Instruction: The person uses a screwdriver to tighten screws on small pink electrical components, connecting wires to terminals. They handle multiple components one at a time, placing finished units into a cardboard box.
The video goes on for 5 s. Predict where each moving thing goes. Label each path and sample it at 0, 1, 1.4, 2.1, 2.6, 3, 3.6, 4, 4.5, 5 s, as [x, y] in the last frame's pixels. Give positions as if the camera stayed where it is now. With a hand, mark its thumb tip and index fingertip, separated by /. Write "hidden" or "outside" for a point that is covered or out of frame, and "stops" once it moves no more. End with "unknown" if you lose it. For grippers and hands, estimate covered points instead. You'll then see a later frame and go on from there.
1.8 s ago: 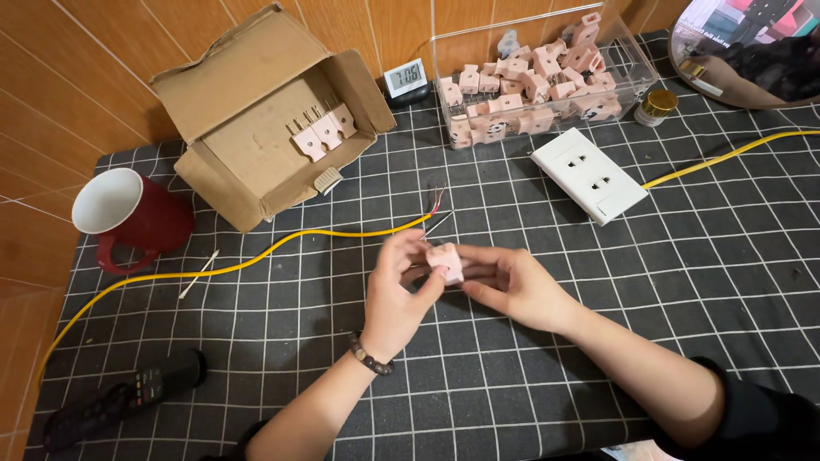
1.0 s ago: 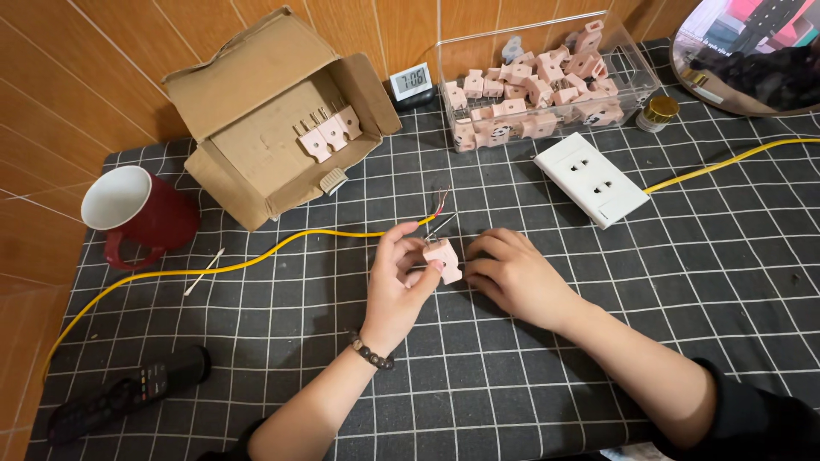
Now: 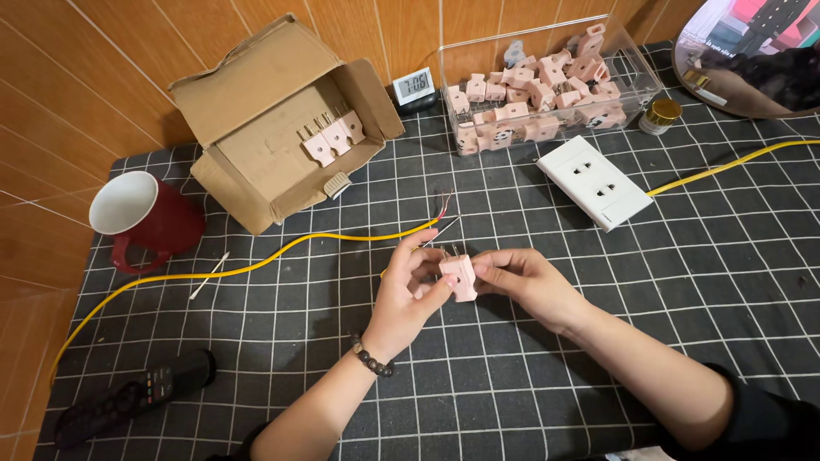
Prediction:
pink plug: [459, 277] [493, 242] [492, 234] [501, 223] [501, 223] [500, 224] [498, 226] [499, 226] [496, 228] [494, 232]
yellow-handled screwdriver: [443, 229] [419, 251] [420, 244] [433, 270] [441, 259] [439, 258] [436, 263] [436, 259] [434, 251] [427, 260]
left hand: [452, 282]/[434, 234] [416, 273]/[419, 247] [420, 251]/[420, 232] [429, 268]/[434, 265] [439, 266]/[442, 264] [436, 269]/[438, 254] [443, 269]/[437, 256] [435, 263]/[433, 258] [428, 259]/[438, 254] [412, 256]/[418, 235]
right hand: [472, 266]/[461, 278] [484, 256]/[489, 246] [483, 250]/[488, 240] [490, 241]/[496, 226] [494, 242]/[506, 227] [496, 241]/[505, 233] [495, 243]/[505, 233] [494, 242]/[504, 236] [490, 246]/[501, 241] [488, 251]/[502, 237]

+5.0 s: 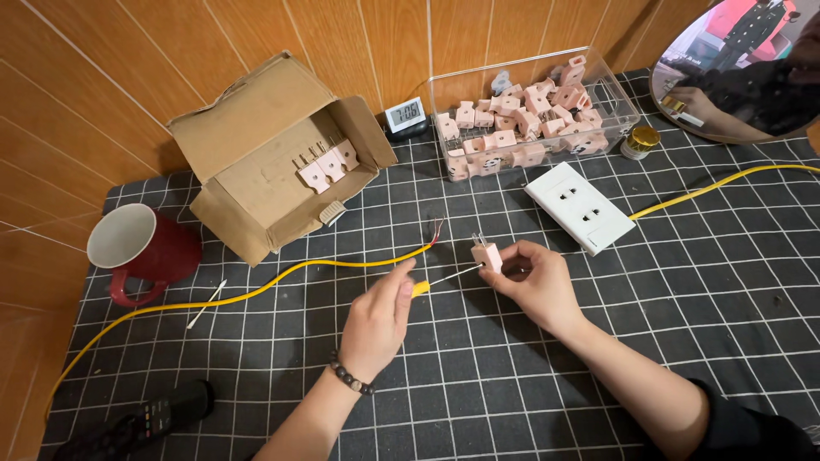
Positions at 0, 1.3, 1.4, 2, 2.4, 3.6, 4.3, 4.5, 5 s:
pink plug: [487, 257] [493, 254] [490, 255] [494, 251] [500, 248] [501, 259] [502, 244] stops
yellow-handled screwdriver: [423, 288] [434, 288] [433, 291] [433, 288] [429, 297] [442, 321] [431, 297] [429, 296] [438, 307]
left hand: [408, 284]/[413, 264] [428, 300]/[441, 288] [432, 300]/[438, 288] [430, 300]/[433, 282] [419, 287]/[445, 287] [445, 311]/[477, 309] [440, 310]/[447, 287] [433, 309]/[441, 275] [444, 311]/[451, 299]
right hand: [481, 276]/[494, 262] [487, 270]/[499, 258] [485, 270]/[497, 259] [487, 267]/[496, 262] [492, 264]/[505, 255] [498, 269]/[509, 263] [494, 265]/[501, 244] [494, 267]/[498, 247] [491, 270]/[509, 257]

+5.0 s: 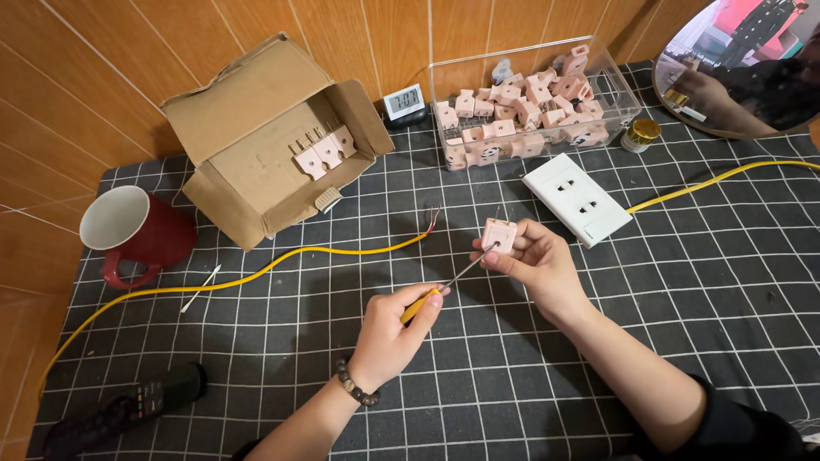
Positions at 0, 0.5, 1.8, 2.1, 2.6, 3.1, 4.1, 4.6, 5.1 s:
pink plug: [497, 238] [494, 242] [294, 164] [294, 171] stops
yellow-handled screwdriver: [433, 296] [433, 296] [432, 296] [432, 296] [432, 296] [432, 296] [432, 296] [429, 274] [413, 265]
left hand: [439, 299]/[446, 288] [442, 299]/[435, 286] [291, 173]/[277, 161] [290, 174]/[279, 159] [363, 162]/[347, 167] [484, 124]/[482, 123] [518, 279]/[513, 268] [415, 284]/[427, 262] [426, 270]/[409, 257]
right hand: [488, 260]/[505, 247] [489, 257]/[499, 255] [459, 311]/[448, 273] [457, 313]/[444, 279] [455, 318]/[442, 288] [455, 317]/[450, 301] [499, 242]/[482, 212] [532, 214]/[505, 209] [533, 209]/[500, 200]

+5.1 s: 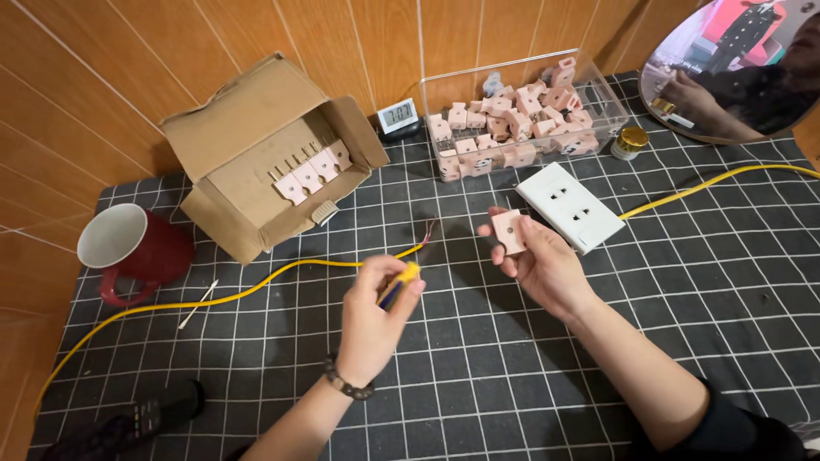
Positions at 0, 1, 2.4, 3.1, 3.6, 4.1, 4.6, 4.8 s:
yellow-handled screwdriver: [406, 274] [422, 278] [419, 276] [431, 277] [441, 285] [441, 285] [444, 292] [452, 301]
pink plug: [509, 232] [506, 234] [489, 242] [523, 240] [514, 250] [510, 250] [515, 249] [520, 241]
left hand: [420, 279]/[403, 266] [419, 288]/[426, 275] [414, 285]/[425, 266] [429, 296]/[433, 271] [435, 300]/[442, 284] [433, 302]/[445, 285] [448, 309]/[452, 285] [458, 316]/[474, 315]
right hand: [525, 217]/[492, 209] [501, 245]/[482, 228] [495, 253]/[481, 226] [537, 230]/[500, 228] [527, 220]/[487, 245] [524, 223]/[490, 241] [521, 240]/[496, 254] [521, 246]/[499, 252]

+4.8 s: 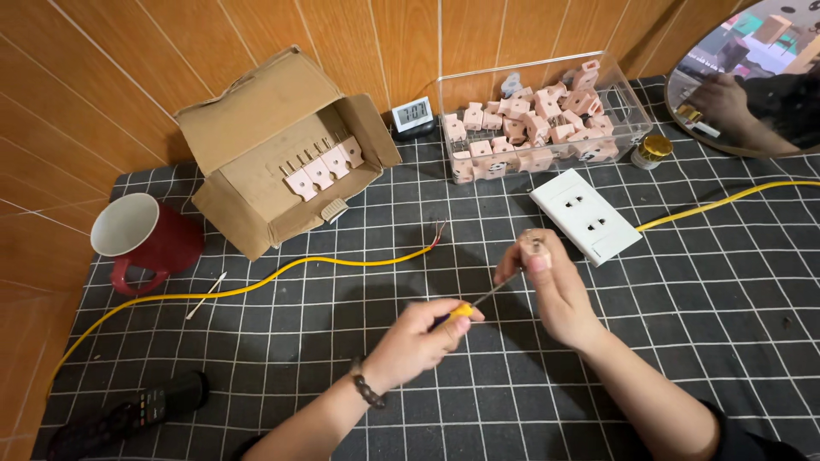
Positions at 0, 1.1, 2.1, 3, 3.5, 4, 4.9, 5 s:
yellow-handled screwdriver: [463, 310] [439, 295] [440, 285] [437, 294] [442, 299] [434, 293] stops
pink plug: [534, 251] [518, 258] [519, 255] [514, 262] [519, 263] [507, 264] stops
left hand: [467, 323]/[483, 322] [417, 282]/[436, 290] [436, 294]/[442, 263] [420, 282]/[435, 286] [446, 306]/[449, 276] [431, 297]/[436, 278] [435, 303]/[431, 268] [433, 301]/[439, 279]
right hand: [536, 256]/[512, 261] [523, 255]/[496, 258] [525, 248]/[500, 249] [516, 255]/[492, 257] [521, 258]/[500, 258] [504, 261]/[490, 264] [508, 257]/[488, 260] [514, 257]/[491, 255]

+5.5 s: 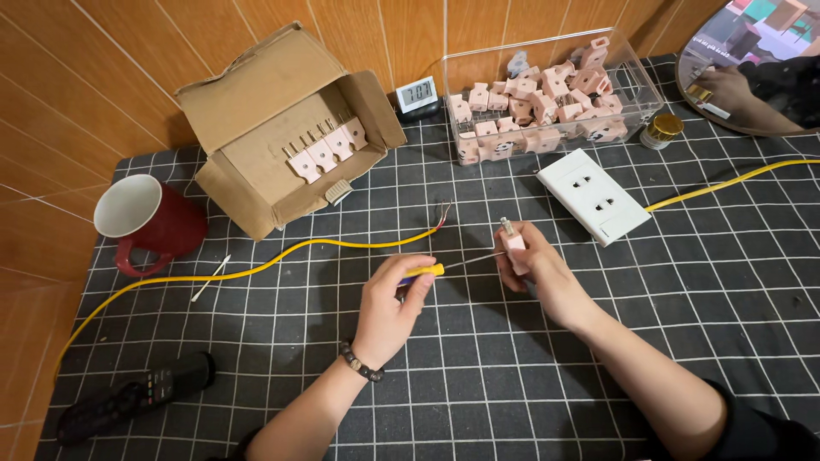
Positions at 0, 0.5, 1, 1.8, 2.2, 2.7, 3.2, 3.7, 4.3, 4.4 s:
pink plug: [514, 248] [516, 236] [512, 236] [519, 247] [518, 243] [529, 220] [529, 226] [524, 220] [543, 214] [543, 215]
right hand: [516, 253]/[494, 244] [510, 233]/[507, 221] [507, 238]/[507, 222] [518, 232]/[510, 221] [517, 240]/[508, 212] [531, 241]/[503, 230] [492, 264]/[499, 237] [480, 264]/[496, 228] [487, 256]/[506, 217] [487, 256]/[506, 216]

